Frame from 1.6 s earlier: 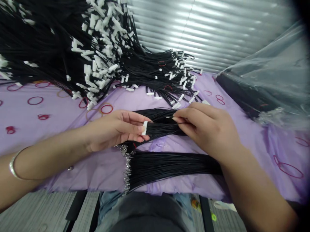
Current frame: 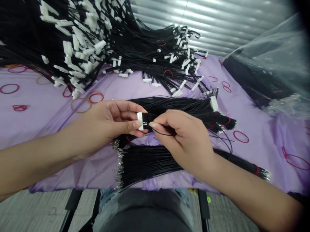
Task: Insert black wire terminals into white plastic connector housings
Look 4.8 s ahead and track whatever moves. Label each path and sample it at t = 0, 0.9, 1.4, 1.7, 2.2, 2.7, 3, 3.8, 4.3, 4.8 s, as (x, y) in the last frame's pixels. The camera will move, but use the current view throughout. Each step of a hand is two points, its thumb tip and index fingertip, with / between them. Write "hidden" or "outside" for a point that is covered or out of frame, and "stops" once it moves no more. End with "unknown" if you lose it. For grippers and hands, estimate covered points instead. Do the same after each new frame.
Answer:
black wire harness with white connector: (175, 115) (178, 112) (179, 113) (179, 113) (178, 114) (178, 113) (178, 112) (177, 112) (175, 107) (179, 107)
single black wire with metal terminal: (189, 135) (190, 134) (193, 133) (194, 134) (193, 134) (192, 134) (196, 130) (192, 133) hidden hidden
left hand: (148, 128)/(147, 114) (150, 127)/(147, 112) (151, 126)/(148, 113) (151, 125)/(147, 113) (150, 125)/(147, 113) (150, 125)/(148, 114) (150, 124)/(148, 113) (150, 127)/(148, 114) (145, 115)/(143, 102) (144, 113)/(140, 101)
right hand: (152, 125)/(155, 134) (153, 124)/(155, 133) (151, 122)/(158, 134) (152, 123)/(157, 135) (152, 123)/(158, 136) (150, 125)/(151, 134) (159, 115)/(160, 124) (151, 120)/(155, 129) (178, 134)/(168, 132) (284, 171)/(259, 154)

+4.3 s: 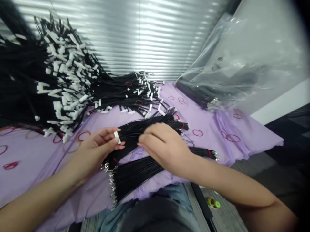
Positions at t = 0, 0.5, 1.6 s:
black wire harness with white connector: (143, 128) (143, 128) (304, 13)
left hand: (124, 139)/(122, 131) (122, 137)/(120, 130) (149, 156)/(145, 135)
right hand: (142, 144)/(140, 145) (209, 147)/(201, 142) outside

